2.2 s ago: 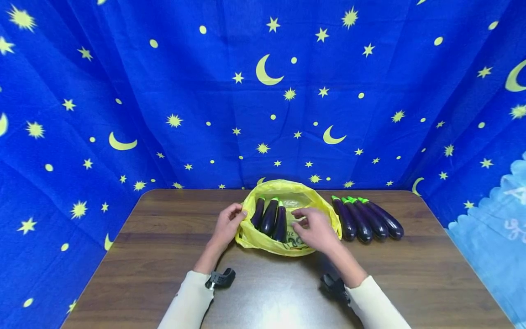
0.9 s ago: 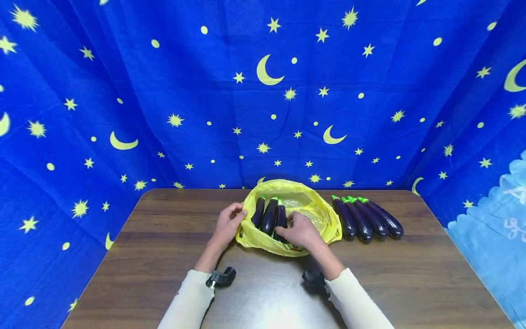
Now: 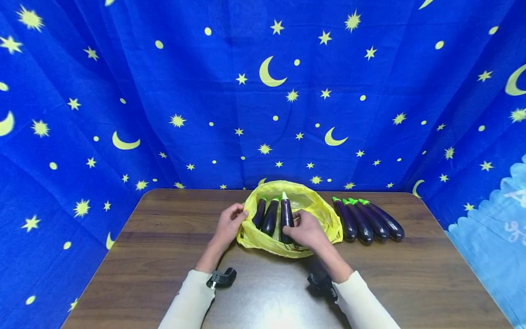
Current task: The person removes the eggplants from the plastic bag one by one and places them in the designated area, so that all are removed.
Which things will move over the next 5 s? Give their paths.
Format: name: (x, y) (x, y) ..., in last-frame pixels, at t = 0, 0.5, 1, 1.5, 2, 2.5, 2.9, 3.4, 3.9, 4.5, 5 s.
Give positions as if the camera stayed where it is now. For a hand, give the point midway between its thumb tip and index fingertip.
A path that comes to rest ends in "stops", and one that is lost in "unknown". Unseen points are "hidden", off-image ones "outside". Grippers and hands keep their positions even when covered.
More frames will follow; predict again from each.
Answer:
purple eggplant with pale stem: (287, 218) (289, 216) (292, 215) (301, 217) (312, 220) (324, 220) (331, 215) (342, 209) (355, 203) (366, 199) (378, 198)
right hand: (286, 225) (289, 221) (292, 218) (301, 220) (313, 223) (325, 224) (333, 220) (344, 213) (357, 206) (371, 202) (383, 200)

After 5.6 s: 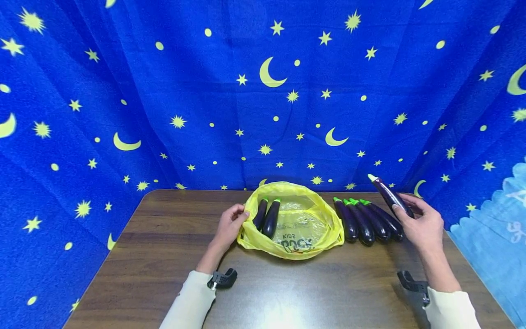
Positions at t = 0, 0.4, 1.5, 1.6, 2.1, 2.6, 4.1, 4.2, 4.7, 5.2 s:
purple eggplant with pale stem: (392, 199) (397, 204) (398, 211) (398, 211) (397, 214) stops
right hand: (397, 200) (403, 204) (403, 213) (403, 214) (403, 215) (404, 215) (370, 203) (364, 204) (333, 209) (307, 216)

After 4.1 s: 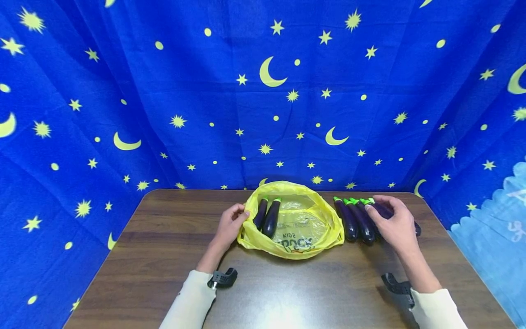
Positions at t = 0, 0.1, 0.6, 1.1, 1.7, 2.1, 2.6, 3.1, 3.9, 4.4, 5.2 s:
purple eggplant with green stem: (271, 218) (271, 218) (271, 218) (271, 218) (271, 218) (271, 218) (271, 218) (272, 217) (275, 215) (278, 216) (283, 216)
right hand: (370, 202) (364, 203) (333, 209) (307, 216) (284, 221) (272, 218) (267, 216) (266, 217) (275, 218) (279, 219) (288, 218)

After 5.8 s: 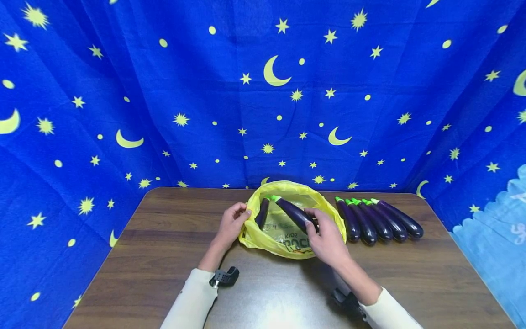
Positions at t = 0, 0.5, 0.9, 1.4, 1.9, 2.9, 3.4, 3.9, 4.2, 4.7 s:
purple eggplant with green stem: (295, 215) (309, 213) (317, 214) (329, 213) (342, 211) (376, 200) (390, 199) (400, 201) (408, 201) (409, 206)
right hand: (304, 216) (317, 215) (327, 214) (340, 214) (354, 214) (390, 202) (404, 201) (416, 203) (424, 203) (427, 208)

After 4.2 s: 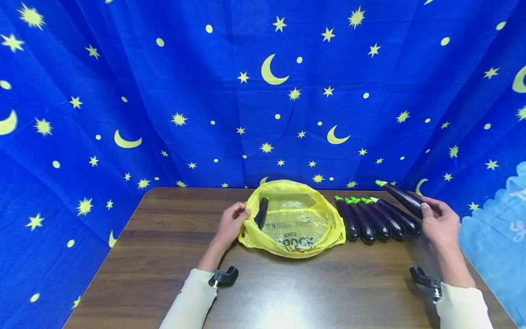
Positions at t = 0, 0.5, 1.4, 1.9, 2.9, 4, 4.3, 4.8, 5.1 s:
purple eggplant with green stem: (407, 199) (408, 205) (407, 209) stops
right hand: (423, 201) (426, 206) (427, 213) stops

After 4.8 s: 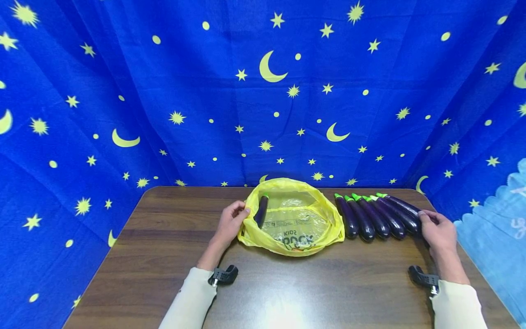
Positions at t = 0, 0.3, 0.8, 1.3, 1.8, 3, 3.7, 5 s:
right hand: (422, 213) (426, 212) (424, 201) (393, 193) (360, 194) (296, 208) (277, 211) (260, 212)

